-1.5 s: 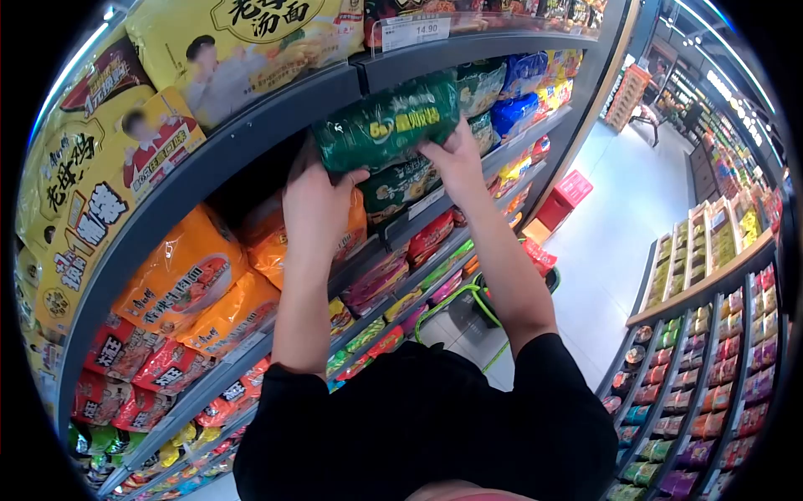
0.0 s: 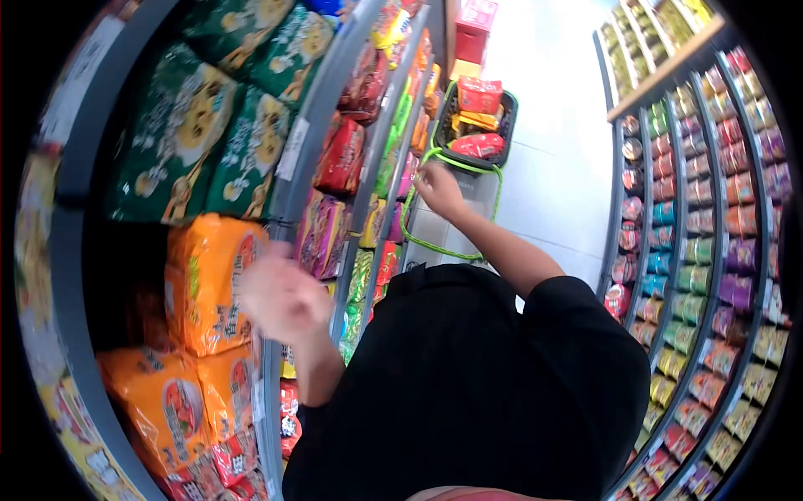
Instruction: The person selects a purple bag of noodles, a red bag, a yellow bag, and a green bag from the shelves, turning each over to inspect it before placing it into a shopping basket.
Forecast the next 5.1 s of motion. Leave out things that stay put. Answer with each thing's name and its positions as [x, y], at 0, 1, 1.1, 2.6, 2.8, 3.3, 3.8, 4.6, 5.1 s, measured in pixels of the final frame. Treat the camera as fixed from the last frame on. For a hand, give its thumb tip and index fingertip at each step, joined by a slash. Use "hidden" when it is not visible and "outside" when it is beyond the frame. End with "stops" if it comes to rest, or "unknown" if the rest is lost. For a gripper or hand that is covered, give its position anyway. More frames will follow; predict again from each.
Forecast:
shopping basket cart with green handle: [470, 144] [480, 142] [480, 142] [480, 142] [477, 130] [484, 102] [502, 83] [484, 105] [493, 94]
left hand: [290, 257]/[285, 248] [423, 262]/[420, 242] [427, 258]/[426, 230] [421, 185]/[423, 183] [422, 163]/[424, 163] [431, 127]/[429, 128] [451, 96]/[452, 98] [420, 133]/[422, 133] [436, 111]/[433, 113]
right hand: [414, 181]/[420, 169] [472, 250]/[476, 249] [473, 247]/[478, 246] [473, 216]/[481, 217] [472, 200]/[480, 202] [480, 156]/[485, 161] [501, 123]/[506, 131] [469, 163]/[473, 169] [478, 147]/[484, 157]

